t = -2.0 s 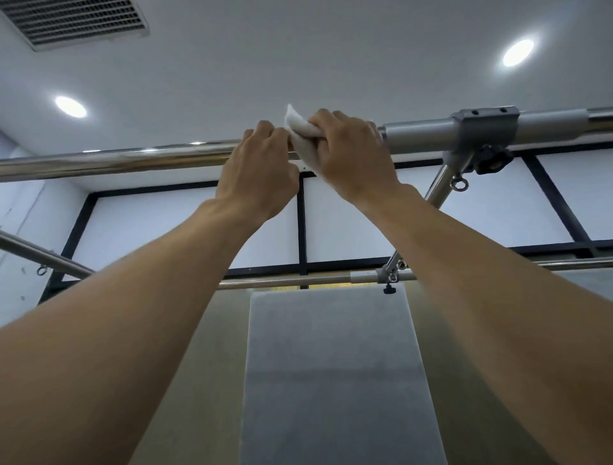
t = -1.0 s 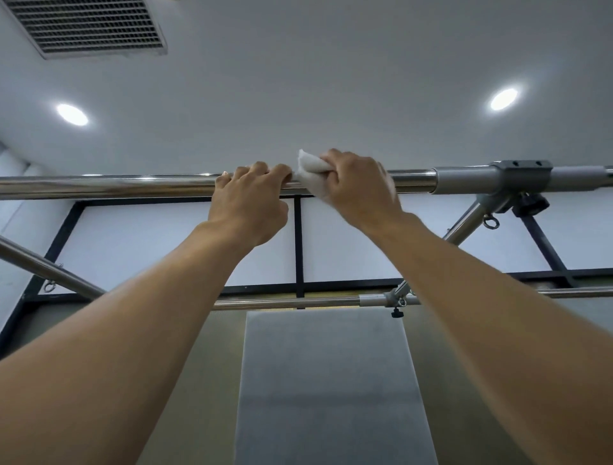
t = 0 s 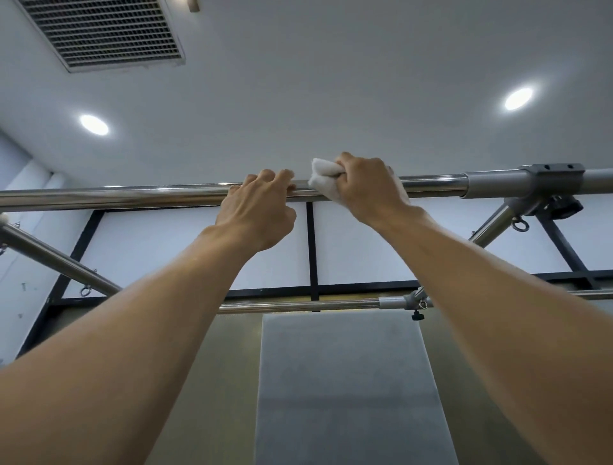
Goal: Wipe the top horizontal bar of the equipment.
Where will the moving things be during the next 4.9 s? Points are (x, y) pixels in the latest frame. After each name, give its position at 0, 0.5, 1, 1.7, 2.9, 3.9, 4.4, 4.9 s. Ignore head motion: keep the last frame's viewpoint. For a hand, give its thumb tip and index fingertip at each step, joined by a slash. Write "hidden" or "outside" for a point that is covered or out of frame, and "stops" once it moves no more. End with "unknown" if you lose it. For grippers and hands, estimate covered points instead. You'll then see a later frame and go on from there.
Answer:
white cleaning cloth: (326, 178) (303, 179) (286, 177) (229, 190) (173, 200) (109, 201) (52, 206) (21, 201)
left hand: (287, 204)/(290, 172) (265, 212)/(269, 184) (235, 212)/(234, 183) (201, 214)/(206, 184) (133, 213)/(147, 186) (75, 208)/(88, 190) (31, 211)/(47, 190) outside
right hand: (334, 168)/(339, 174) (318, 170)/(320, 175) (301, 168)/(302, 173) (232, 180)/(249, 182) (166, 192)/(186, 185) (116, 189)/(123, 187) (38, 200)/(78, 192) (23, 192)/(36, 191)

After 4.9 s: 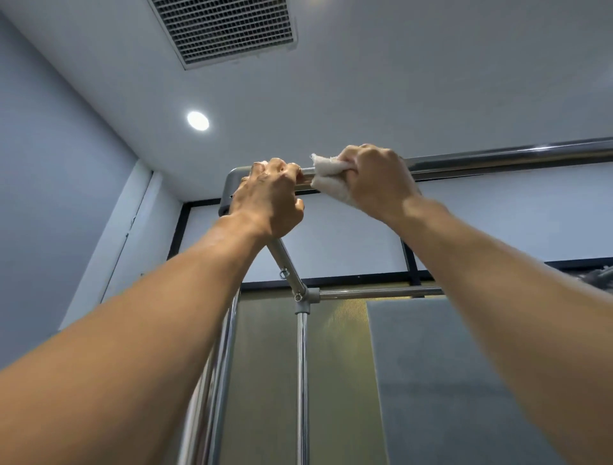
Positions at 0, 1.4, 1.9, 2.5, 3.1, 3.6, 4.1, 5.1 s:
white cleaning cloth: (330, 176) (230, 172) (212, 184) (212, 197) (217, 212) (224, 212) (235, 206) (269, 245)
left hand: (295, 194)/(297, 171) (257, 237)/(235, 243) (258, 244)/(235, 259) (223, 227)/(224, 260) (227, 269)/(238, 242) (241, 268)/(248, 245) (266, 253)/(266, 234) (276, 263)/(276, 245)
right hand: (343, 166)/(338, 167) (238, 162)/(237, 165) (228, 174)/(223, 175) (221, 183)/(215, 181) (212, 197)/(221, 189) (213, 205)/(226, 195) (227, 195)/(232, 196) (261, 239)/(265, 234)

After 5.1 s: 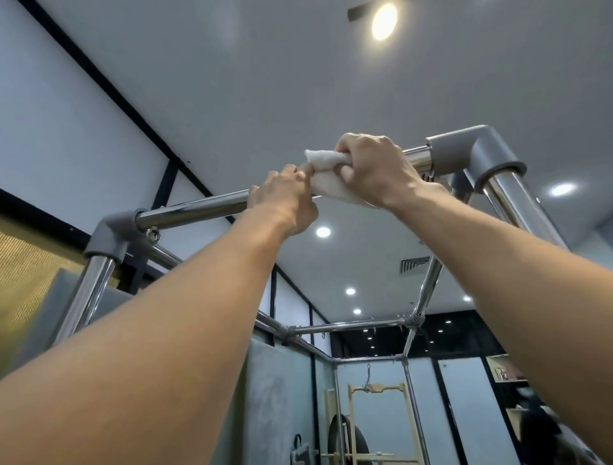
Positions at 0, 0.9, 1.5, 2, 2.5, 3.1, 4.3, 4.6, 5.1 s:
white cleaning cloth: (328, 173) (314, 168) (277, 178) (239, 189) (224, 193) (175, 208) (140, 213) (126, 213) (107, 215)
left hand: (302, 196)/(306, 173) (275, 198)/(268, 186) (245, 219)/(225, 201) (222, 220)/(218, 196) (181, 232)/(187, 195) (147, 238)/(156, 201) (128, 243)/(119, 208) (125, 235)/(116, 216) (100, 217)/(118, 227)
right hand: (344, 162)/(339, 158) (322, 152)/(328, 160) (287, 164)/(295, 173) (252, 175)/(257, 185) (230, 179)/(239, 187) (187, 194)/(192, 200) (142, 201)/(154, 209) (130, 204)/(140, 216) (107, 210)/(120, 216)

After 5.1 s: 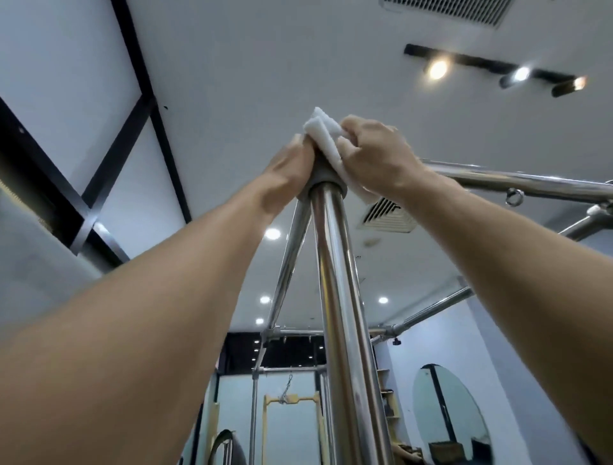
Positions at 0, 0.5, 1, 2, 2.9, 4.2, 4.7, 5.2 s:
white cleaning cloth: (326, 137) (313, 138) (312, 141) (299, 180) (291, 210) (293, 237) (288, 242) (286, 247)
left hand: (318, 135)/(335, 158) (301, 147)/(321, 161) (292, 159)/(315, 170) (300, 229)/(303, 209) (293, 253)/(298, 237) (287, 268)/(291, 253) (284, 266)/(291, 253) (285, 278)/(287, 262)
right hand: (341, 131)/(344, 145) (325, 128)/(338, 151) (311, 129)/(309, 144) (288, 164)/(296, 166) (279, 201)/(297, 203) (280, 229)/(282, 225) (279, 237)/(285, 231) (276, 240)/(286, 239)

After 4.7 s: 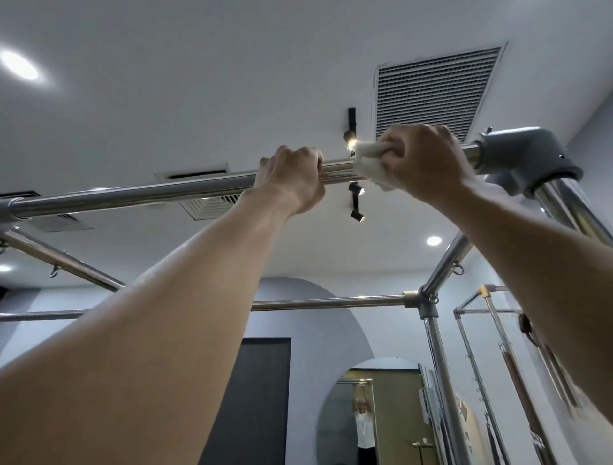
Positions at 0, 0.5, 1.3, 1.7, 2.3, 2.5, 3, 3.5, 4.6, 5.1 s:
white cleaning cloth: (372, 162) (342, 160) (318, 176) (282, 182) (275, 174) (231, 180) (194, 186) (179, 184) (142, 198) (109, 202)
left hand: (306, 174)/(320, 168) (273, 185)/(284, 169) (238, 192)/(251, 176) (228, 194)/(240, 172) (210, 194)/(228, 176) (195, 195)/(209, 184) (151, 198)/(164, 190) (154, 200)/(151, 179) (71, 205)/(77, 189) (38, 210)/(60, 185)
right hand: (385, 148)/(377, 148) (356, 143)/(357, 154) (336, 160)/(314, 151) (296, 165)/(280, 158) (288, 160)/(287, 158) (245, 165)/(244, 162) (203, 173)/(204, 166) (188, 170)/(193, 170) (141, 186)/(138, 172) (109, 194)/(111, 180)

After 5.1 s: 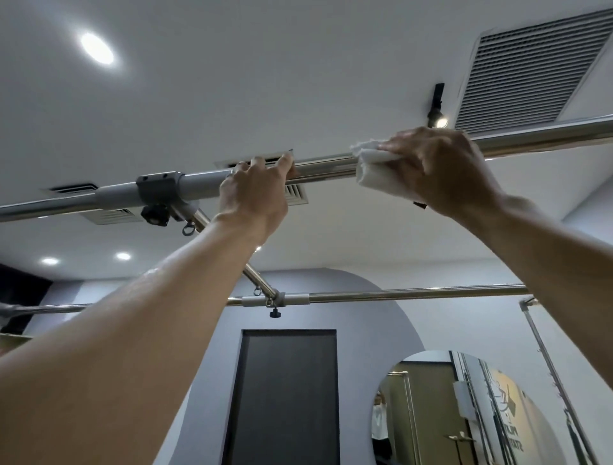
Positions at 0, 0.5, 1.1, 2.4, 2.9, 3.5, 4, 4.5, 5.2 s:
white cleaning cloth: (379, 168) (351, 170) (309, 159) (248, 183) (184, 187) (156, 176) (127, 175) (119, 188) (64, 209)
left hand: (271, 181)/(288, 153) (261, 182)/(275, 164) (252, 184)/(271, 157) (193, 192)/(216, 171) (172, 198)/(166, 168) (133, 206)/(131, 182) (107, 207)/(115, 185) (93, 210)/(101, 189) (51, 214)/(65, 194)
right hand: (394, 156)/(380, 141) (361, 159)/(347, 149) (322, 142)/(321, 151) (260, 171)/(256, 161) (193, 175)/(187, 166) (151, 165)/(165, 162) (116, 165)/(144, 173) (123, 176)/(128, 180) (64, 200)/(69, 190)

